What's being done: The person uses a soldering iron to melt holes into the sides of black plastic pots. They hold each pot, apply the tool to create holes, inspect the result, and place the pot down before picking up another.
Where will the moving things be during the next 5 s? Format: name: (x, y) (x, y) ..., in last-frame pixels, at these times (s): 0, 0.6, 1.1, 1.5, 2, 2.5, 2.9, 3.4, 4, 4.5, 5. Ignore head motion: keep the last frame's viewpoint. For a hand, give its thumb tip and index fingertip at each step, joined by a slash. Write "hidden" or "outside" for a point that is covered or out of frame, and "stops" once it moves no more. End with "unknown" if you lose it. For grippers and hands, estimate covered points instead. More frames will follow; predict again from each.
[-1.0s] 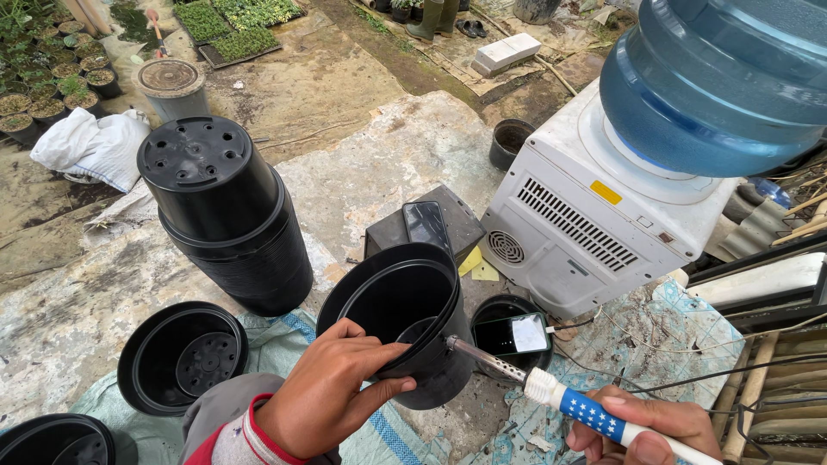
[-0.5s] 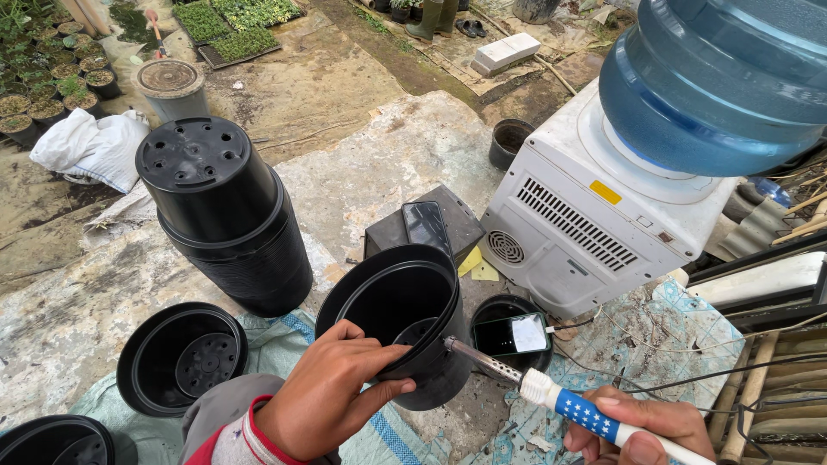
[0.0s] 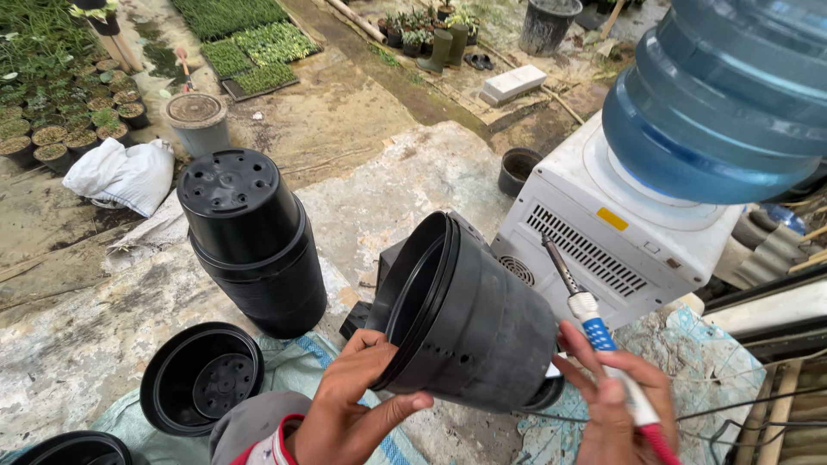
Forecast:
soldering iron with blue and white handle: (592, 323) (568, 300) (555, 298) (562, 297) (559, 298) (585, 326) (649, 437) (608, 429) (596, 419) (609, 427) (608, 427)
dull gray-black plastic pot: (476, 323) (506, 346) (496, 346) (499, 344) (505, 348) (447, 366) (425, 349) (447, 361) (443, 370) (451, 375) (450, 378)
glossy black plastic pot: (413, 287) (435, 304) (426, 318) (427, 312) (433, 315) (392, 326) (383, 320) (407, 327) (405, 330) (411, 336) (410, 339)
left hand: (431, 407)/(428, 369) (411, 400)/(445, 372) (399, 353)/(439, 376) (408, 361)/(428, 361) (403, 369)/(435, 381) (421, 402)/(424, 383) (406, 414)/(396, 393) (423, 419)/(417, 394) (422, 424)/(421, 402) (423, 438)/(418, 419) (424, 442)/(427, 418)
right hand: (611, 380)/(616, 353) (555, 389)/(585, 321) (549, 381)/(573, 319) (550, 384)/(582, 320) (552, 389)/(582, 318) (597, 402)/(612, 356) (689, 425)/(654, 438) (710, 459)/(685, 435) (693, 447)/(670, 430) (714, 451)/(685, 429) (710, 452)/(677, 422)

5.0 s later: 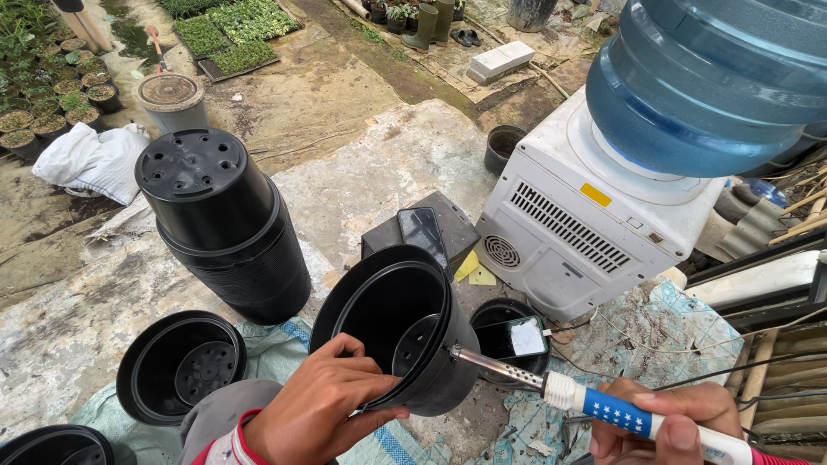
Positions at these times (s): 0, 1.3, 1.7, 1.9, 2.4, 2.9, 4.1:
soldering iron with blue and white handle: (585, 400) (635, 336) (582, 342) (575, 322) (568, 314) (596, 345) (637, 345)
dull gray-black plastic pot: (429, 358) (440, 313) (486, 339) (482, 340) (481, 342) (509, 333) (552, 324)
glossy black plastic pot: (388, 320) (364, 290) (414, 300) (412, 307) (406, 321) (405, 307) (402, 297)
left hand: (403, 422)/(406, 399) (405, 415)/(399, 378) (421, 463)/(435, 394) (398, 378)/(428, 363) (375, 354)/(417, 376) (340, 328)/(376, 345) (350, 350)/(358, 321)
right hand: (683, 421)/(652, 393) (627, 361)/(626, 346) (546, 371)/(564, 314) (533, 377)/(567, 318) (534, 377)/(566, 313) (552, 359)/(580, 312) (591, 359)/(622, 305)

